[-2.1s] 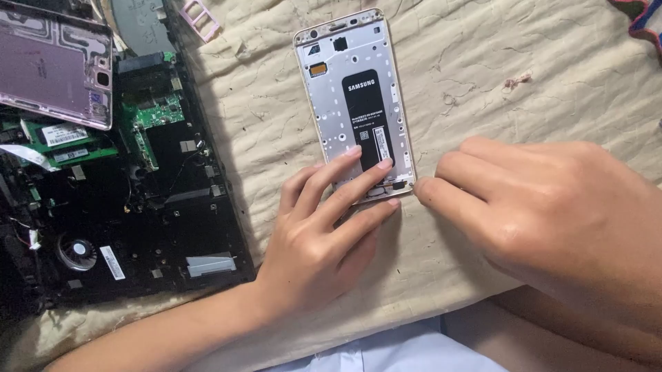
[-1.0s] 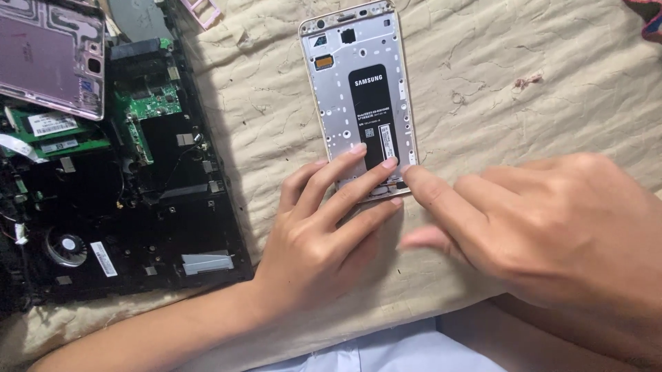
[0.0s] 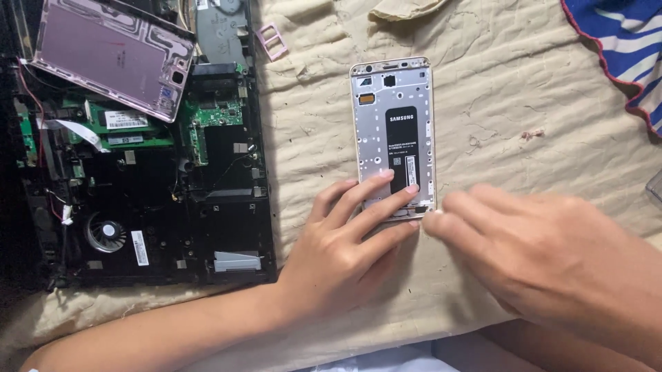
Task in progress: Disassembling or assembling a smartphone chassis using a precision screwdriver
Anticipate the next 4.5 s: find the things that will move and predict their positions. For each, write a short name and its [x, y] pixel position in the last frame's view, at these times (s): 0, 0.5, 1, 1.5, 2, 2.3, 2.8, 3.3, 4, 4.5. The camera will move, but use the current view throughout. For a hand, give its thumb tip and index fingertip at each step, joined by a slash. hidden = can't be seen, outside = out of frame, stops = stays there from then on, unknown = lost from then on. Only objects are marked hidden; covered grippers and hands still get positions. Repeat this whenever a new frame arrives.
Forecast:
white precision screwdriver: hidden hidden hidden hidden [449, 214] [455, 222] [453, 214] [452, 206] outside outside
left hand: [401, 242]/[415, 221] [405, 241]/[415, 223] [401, 238]/[412, 218] [403, 240]/[416, 219] [403, 242]/[416, 220] [403, 240]/[416, 220] [406, 235]/[416, 217] [405, 242]/[414, 224] [397, 240]/[397, 176] [379, 258]/[393, 236]
right hand: [469, 247]/[433, 213] [478, 248]/[443, 209] [480, 247]/[441, 198] [477, 256]/[442, 206] [458, 226]/[448, 212] [461, 240]/[457, 205] [452, 239]/[440, 213] [456, 224]/[439, 200] outside outside

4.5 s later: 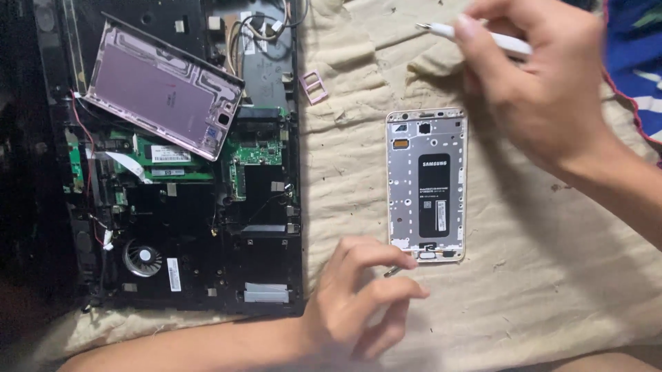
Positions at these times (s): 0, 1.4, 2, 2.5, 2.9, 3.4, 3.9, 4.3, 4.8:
white precision screwdriver: [486, 39] [497, 285] [485, 293] [483, 292] [483, 293] [445, 294] [488, 232] [545, 116] [515, 107]
left hand: [404, 303]/[421, 288] [419, 280]/[423, 274] [417, 282]/[427, 276] [413, 282]/[424, 279] [415, 285]/[424, 282] [419, 291]/[424, 286] [443, 318]/[432, 252] [417, 285]/[425, 234] [413, 284]/[424, 238]
right hand: [465, 25]/[460, 23] [497, 304]/[480, 281] [477, 309]/[461, 291] [473, 306]/[458, 293] [476, 307]/[461, 290] [463, 325]/[453, 299] [488, 269]/[481, 244] [520, 130]/[514, 115] [489, 126]/[487, 106]

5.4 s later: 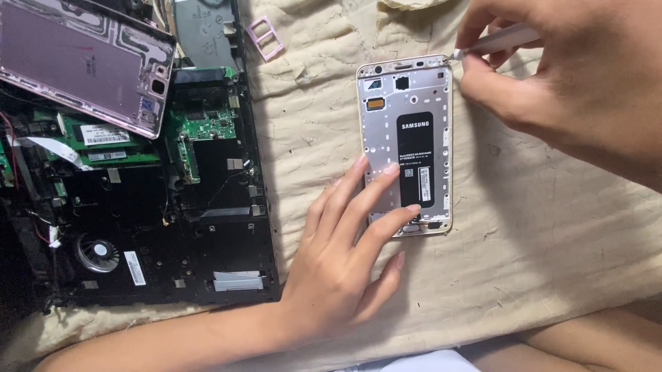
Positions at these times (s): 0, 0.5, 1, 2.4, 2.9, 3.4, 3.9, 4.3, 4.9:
white precision screwdriver: [501, 40] [493, 42] [493, 42] [453, 52] [453, 52] [455, 49] [457, 47] [458, 45] [464, 42]
right hand: [471, 63]/[465, 48] [467, 63]/[465, 46] [469, 66]/[466, 47] [473, 52]/[459, 20] [474, 9]/[491, 24] [444, 22]/[485, 42] [451, 26]/[478, 33] [479, 12]/[487, 25] outside/[503, 16]

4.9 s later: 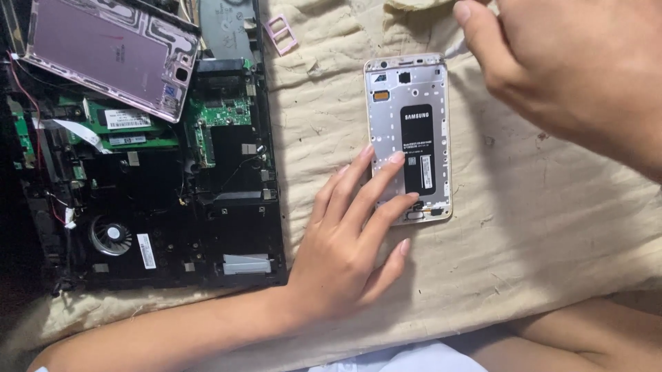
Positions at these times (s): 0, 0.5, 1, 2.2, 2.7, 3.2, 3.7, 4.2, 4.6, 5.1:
white precision screwdriver: [458, 49] [455, 54] [482, 40] [500, 18] hidden hidden hidden [497, 206] [477, 229] [477, 232]
left hand: [403, 245]/[410, 195] [405, 248]/[410, 197] [405, 248]/[412, 198] [402, 247]/[412, 200] [399, 243]/[410, 194] [398, 241]/[408, 194] [402, 240]/[410, 208] [412, 249]/[408, 218] [410, 249]/[411, 238] [410, 249]/[410, 237]
right hand: outside/[492, 26] [474, 31]/[474, 32] [478, 48]/[478, 43] [471, 27]/[462, 21] outside outside outside [495, 208]/[471, 208] [472, 236]/[453, 237] [478, 246]/[458, 234]

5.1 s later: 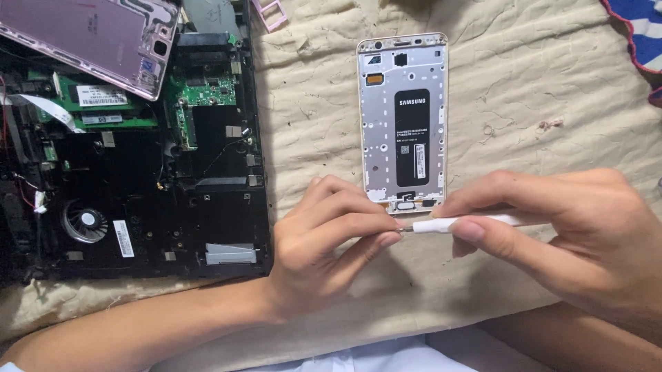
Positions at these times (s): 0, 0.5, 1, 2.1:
white precision screwdriver: [468, 223] [466, 232] [445, 237] [455, 232]
right hand: [468, 237]/[448, 224] [465, 248]/[448, 229] [449, 250]/[439, 233] [444, 245]/[435, 234]

